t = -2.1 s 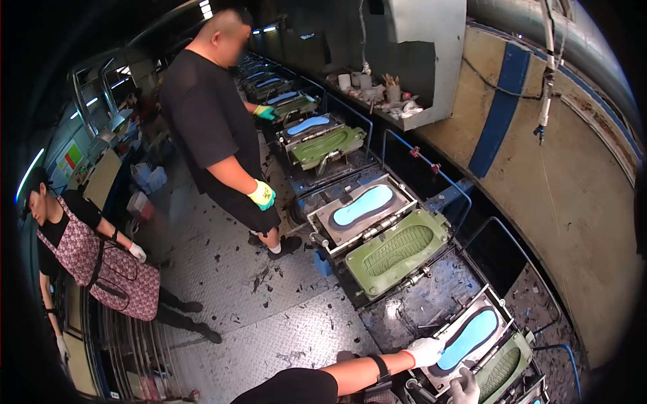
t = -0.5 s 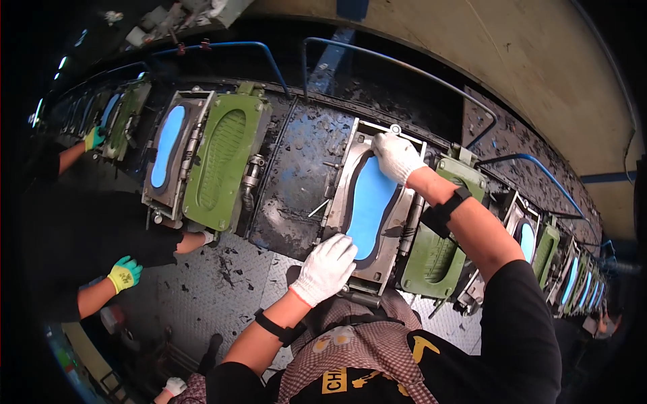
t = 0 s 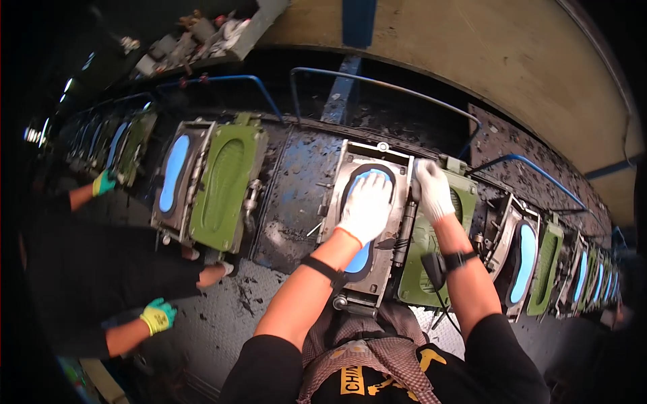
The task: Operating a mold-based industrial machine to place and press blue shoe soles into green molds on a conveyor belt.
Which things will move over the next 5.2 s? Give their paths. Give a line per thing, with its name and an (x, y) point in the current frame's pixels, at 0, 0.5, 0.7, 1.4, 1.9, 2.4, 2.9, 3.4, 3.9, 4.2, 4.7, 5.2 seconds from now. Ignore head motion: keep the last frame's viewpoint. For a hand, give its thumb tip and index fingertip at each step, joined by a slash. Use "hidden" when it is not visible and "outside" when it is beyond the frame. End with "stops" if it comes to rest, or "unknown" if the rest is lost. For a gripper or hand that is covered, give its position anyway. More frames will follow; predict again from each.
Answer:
blue shoe sole with black rim: (364, 222) (360, 223) (356, 225) (408, 231) stops
blue shoe sole with black rim: (524, 263) (524, 263) (524, 263) (528, 266) (537, 268) (539, 270) (544, 269) (538, 266) (532, 265) (535, 265) (533, 274) (533, 274)
hinged metal mold frame: (508, 255) (508, 255) (508, 255) (507, 263) (513, 263) (527, 272) stops
left hand: (389, 202)/(386, 184) (387, 195)/(389, 173) (381, 192)/(382, 168) (475, 303)/(458, 277) (492, 306)/(469, 279) (501, 293)/(515, 284) (511, 297)/(511, 289) (504, 310)/(512, 298) (507, 303)/(517, 293) (509, 302)/(519, 288) (451, 291)/(442, 297) (428, 345)/(424, 344)
right hand: (418, 162)/(413, 169) (460, 354)/(458, 353) (491, 329)/(494, 328) (509, 242)/(509, 236) (515, 251)/(524, 233) (508, 303)/(517, 287) (516, 291)/(518, 290) (511, 237)/(513, 230) (499, 339)/(496, 345) (493, 346)/(496, 348) (527, 294)/(523, 288) (507, 219)/(502, 218)

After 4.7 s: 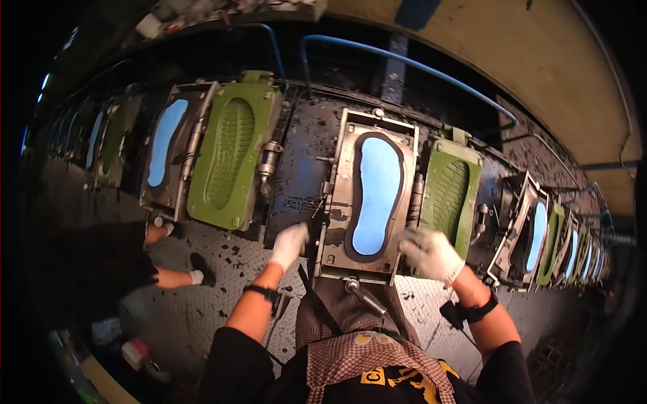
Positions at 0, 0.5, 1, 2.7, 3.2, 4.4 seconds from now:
blue shoe sole with black rim: (536, 236) (536, 236) (536, 236) (533, 242) (530, 250) (532, 253)
hinged metal mold frame: (519, 232) (519, 232) (519, 232) (519, 232) (519, 232) (522, 253)
metal clamp lever: hidden hidden hidden (528, 328) (528, 328) (514, 323)
left hand: (309, 229)/(305, 236) (296, 292)/(298, 292) (375, 294)/(376, 288) (525, 278)/(531, 271) (521, 291)/(526, 280) (517, 301)/(535, 278)
right hand: (402, 243)/(401, 235) (375, 138)/(370, 138) (454, 264)/(447, 259) (527, 282)/(532, 270) (537, 255)/(538, 254) (504, 329)/(502, 321)

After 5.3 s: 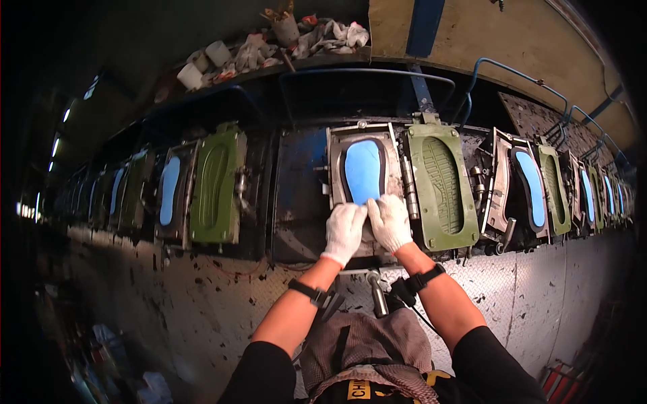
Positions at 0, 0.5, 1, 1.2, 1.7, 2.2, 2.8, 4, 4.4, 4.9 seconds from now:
hinged metal mold frame: (510, 189) (510, 189) (510, 189) (510, 189) (510, 189) (510, 189) (510, 189) (519, 191) (527, 193) (527, 193)
metal clamp lever: (378, 297) (378, 297) (375, 291) (387, 288) (385, 281) (389, 281) (389, 281) hidden hidden hidden
left hand: (365, 213)/(360, 217) (376, 249)/(374, 236) (381, 249)/(397, 225) (378, 246)/(397, 225) (302, 190)/(322, 197) (325, 221)/(321, 209) (370, 153)/(368, 147) (522, 238)/(506, 209) (529, 222)/(529, 215) (533, 240)/(533, 228)
right hand: (370, 206)/(376, 212) (350, 162)/(362, 147) (371, 291)/(379, 292) (391, 297)/(396, 291) (389, 290)/(389, 275) (422, 286)/(427, 261) (498, 259)/(501, 248) (526, 179)/(526, 162) (534, 216)/(534, 218) (521, 170)/(520, 155)

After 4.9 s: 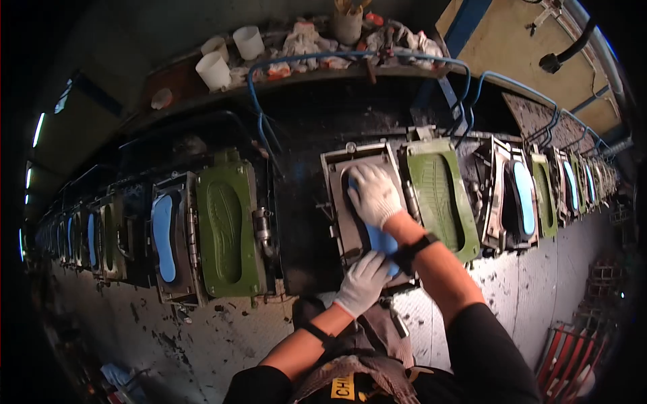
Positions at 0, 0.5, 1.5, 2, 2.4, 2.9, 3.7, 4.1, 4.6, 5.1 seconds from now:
blue shoe sole with black rim: (524, 197) (524, 197) (524, 197) (524, 197) (520, 193) (510, 198) (520, 197) (522, 200) (520, 200) (516, 198)
hinged metal mold frame: (504, 196) (504, 196) (504, 196) (504, 196) (504, 196) (501, 193) (517, 202) stops
metal clamp lever: (397, 321) (397, 321) (405, 307) (407, 308) (407, 308) (407, 308) hidden hidden hidden hidden
left hand: (388, 278)/(387, 263) (376, 275)/(384, 259) (323, 254)/(315, 248) (309, 314)/(296, 308) (357, 307)/(351, 298) (489, 233)/(469, 215) (519, 238)/(522, 225) (524, 234)/(523, 226) (517, 241)/(518, 231) (521, 245)/(528, 226)
right hand: (354, 193)/(356, 172) (395, 210)/(402, 193) (428, 297)/(421, 300) (452, 284)/(444, 284) (515, 213)/(512, 204) (507, 190)/(502, 179) (529, 227)/(527, 213) (525, 223)/(525, 223) (517, 179)/(514, 164) (517, 281)/(520, 281)

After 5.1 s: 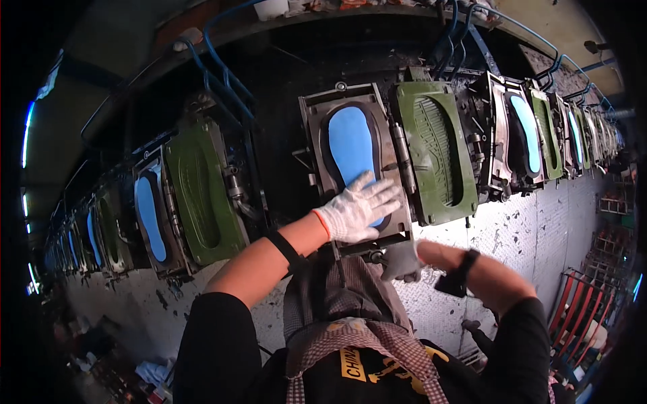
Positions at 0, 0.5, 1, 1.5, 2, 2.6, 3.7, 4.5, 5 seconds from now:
hinged metal mold frame: (505, 135) (505, 135) (505, 135) (505, 135) (511, 138) (524, 136) stops
metal clamp lever: hidden hidden hidden (479, 204) (479, 204) (479, 204) (479, 204) (524, 205) (551, 196)
left hand: (379, 233)/(396, 203) (289, 181)/(302, 182) (375, 222)/(380, 203) (485, 218)/(484, 193) (509, 195)/(485, 178) (523, 174)/(526, 161) (522, 180)/(525, 168) (523, 135)/(520, 120) (455, 142)/(461, 142)
right hand: (382, 282)/(394, 282) (429, 256)/(422, 260) (461, 235)/(453, 236) (505, 122)/(507, 119) (511, 118)/(508, 116) (528, 155)/(524, 136) (502, 113)/(500, 98) (532, 220)/(534, 221) (546, 199)/(538, 206)

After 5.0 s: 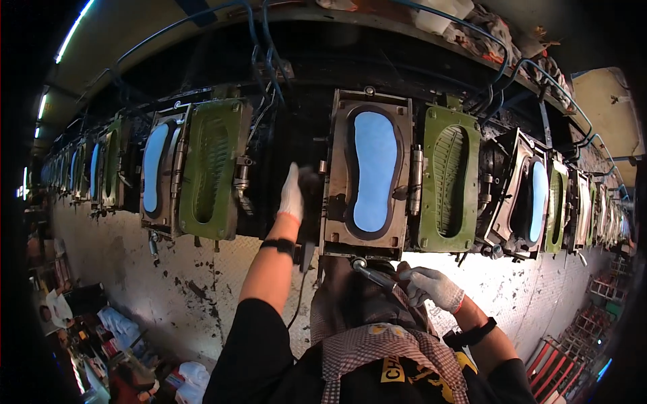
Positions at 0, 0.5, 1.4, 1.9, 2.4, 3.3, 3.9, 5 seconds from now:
blue shoe sole with black rim: (538, 201) (538, 201) (538, 201) (538, 201) (538, 201) (550, 211) (534, 198) (536, 201)
hinged metal mold frame: (516, 195) (516, 195) (516, 195) (516, 195) (516, 195) (523, 204) stops
left hand: (292, 164)/(313, 167) (348, 202)/(342, 202) (298, 265)/(294, 271) (302, 200)/(295, 190) (302, 170)/(295, 168) (517, 252)/(499, 223) (523, 237)/(526, 231) (520, 247)/(524, 237)
right hand: (414, 275)/(403, 279) (427, 271)/(416, 273) (365, 126)/(360, 122) (372, 117)/(367, 114) (474, 241)/(468, 244) (552, 182)/(550, 173) (527, 238)/(530, 232) (541, 186)/(539, 171)

